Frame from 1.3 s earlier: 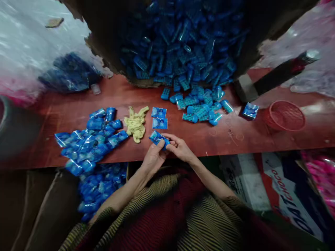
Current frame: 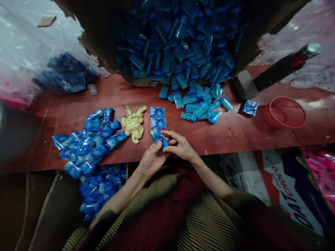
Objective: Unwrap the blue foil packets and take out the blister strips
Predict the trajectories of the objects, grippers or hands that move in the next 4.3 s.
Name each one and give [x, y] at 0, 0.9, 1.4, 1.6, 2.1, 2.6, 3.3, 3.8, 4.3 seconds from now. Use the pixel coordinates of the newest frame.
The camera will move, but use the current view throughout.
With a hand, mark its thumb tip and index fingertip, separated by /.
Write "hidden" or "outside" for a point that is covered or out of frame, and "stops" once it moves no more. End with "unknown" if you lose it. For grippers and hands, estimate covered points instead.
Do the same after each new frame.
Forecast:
left hand: [163, 139]/[167, 137] [149, 133]/[147, 136] [148, 134]/[147, 137] [147, 135]/[146, 138] [150, 133]/[146, 133] [160, 135]/[159, 137] [162, 138]/[165, 137] [166, 143]/[167, 138] [164, 140]/[164, 139]
right hand: [162, 149]/[160, 131] [161, 146]/[162, 134] [161, 148]/[159, 141] [161, 148]/[159, 140] [163, 144]/[164, 139] [161, 150]/[163, 137] [163, 153]/[161, 131] [167, 152]/[162, 133] [164, 151]/[159, 136]

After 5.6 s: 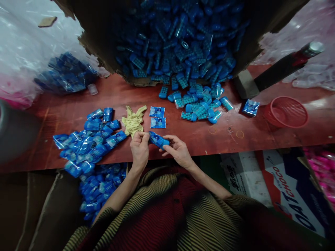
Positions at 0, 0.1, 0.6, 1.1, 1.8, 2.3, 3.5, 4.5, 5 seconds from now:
left hand: [148, 132]/[146, 136] [149, 132]/[145, 133] [159, 135]/[157, 138] [162, 139]/[162, 137] [161, 141]/[165, 135] [164, 139]/[168, 136] [133, 132]/[131, 128] [155, 128]/[154, 129] [156, 128]/[154, 130]
right hand: [162, 147]/[162, 137] [162, 147]/[163, 136] [161, 148]/[162, 140] [160, 154]/[165, 128] [162, 157]/[163, 127] [164, 154]/[164, 125] [132, 133]/[131, 128] [157, 129]/[156, 131] [157, 128]/[160, 132]

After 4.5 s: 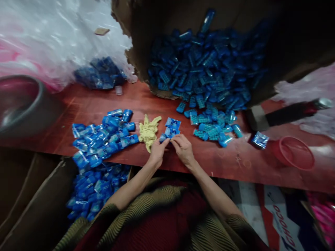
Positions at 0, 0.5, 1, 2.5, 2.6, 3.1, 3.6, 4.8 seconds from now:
blue foil wrapper sleeve: [165, 137] [168, 139] [169, 139] [169, 143] [169, 142] [166, 140] stops
teal blister strip: [200, 135] [200, 135] [200, 135] [192, 135] [189, 136] [183, 138] [179, 146] [179, 147]
left hand: [171, 138]/[168, 139] [172, 139]/[168, 140] [174, 138]/[168, 141] [165, 141]/[165, 145] [164, 141]/[165, 144] [161, 139]/[164, 140] stops
right hand: [172, 140]/[170, 141] [172, 139]/[173, 143] [174, 138]/[175, 144] [191, 140]/[190, 133] [191, 140]/[190, 133] [181, 142]/[180, 134] [183, 148]/[178, 143] [179, 151]/[176, 142]

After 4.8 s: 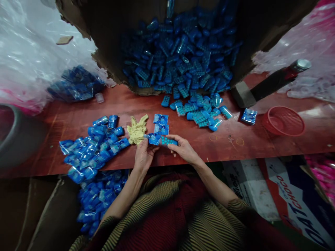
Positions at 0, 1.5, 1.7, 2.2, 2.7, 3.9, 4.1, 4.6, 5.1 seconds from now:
blue foil wrapper sleeve: [153, 139] [157, 141] [159, 141] [159, 143] [157, 140] [157, 137] [158, 137] [162, 141] [156, 140]
teal blister strip: [169, 142] [169, 144] [170, 144] [165, 146] [165, 145] [164, 145] [164, 144] [163, 146] [162, 148]
left hand: [148, 137]/[150, 138] [153, 138]/[153, 140] [155, 138]/[154, 140] [155, 138]/[155, 139] [160, 136]/[160, 139] [163, 140]/[162, 142] [165, 141]/[165, 142] [166, 149]/[165, 148] [162, 143]/[161, 141]
right hand: [168, 145]/[164, 137] [167, 147]/[165, 139] [166, 146]/[166, 139] [164, 148]/[160, 139] [164, 148]/[167, 143] [164, 147]/[168, 146] [164, 148]/[167, 141] [163, 138]/[164, 139] [164, 149]/[165, 140]

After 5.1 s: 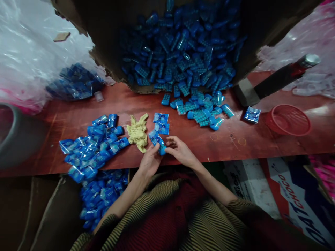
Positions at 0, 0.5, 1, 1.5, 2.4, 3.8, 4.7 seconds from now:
blue foil wrapper sleeve: [156, 140] [153, 138] [158, 140] [160, 143] [163, 145] [161, 142] [162, 142]
left hand: [162, 143]/[161, 141] [160, 138]/[158, 141] [166, 143]/[165, 143] [161, 140]/[160, 142] [164, 141]/[165, 141] [166, 142]/[167, 142] [164, 142]/[163, 139]
right hand: [164, 149]/[165, 140] [165, 147]/[164, 143] [166, 145]/[167, 139] [164, 150]/[167, 132] [166, 155]/[168, 128] [167, 146]/[166, 141] [168, 149]/[168, 139]

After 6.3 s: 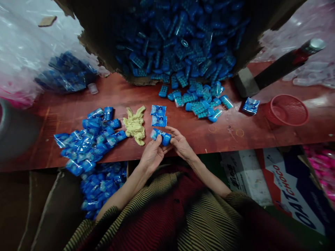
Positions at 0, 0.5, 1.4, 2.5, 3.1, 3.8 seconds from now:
blue foil wrapper sleeve: [161, 137] [151, 135] hidden hidden hidden hidden
pile of blue foil packets: [90, 141] [90, 141] [90, 141] [89, 144] [78, 172] [76, 208]
left hand: [163, 134]/[166, 134] [148, 130]/[153, 131] [146, 128]/[145, 122] unknown
right hand: [169, 139]/[165, 128] [164, 140]/[160, 133] [162, 123]/[161, 120] [97, 113]/[95, 106] [75, 154]/[74, 157] [67, 171]/[63, 169]

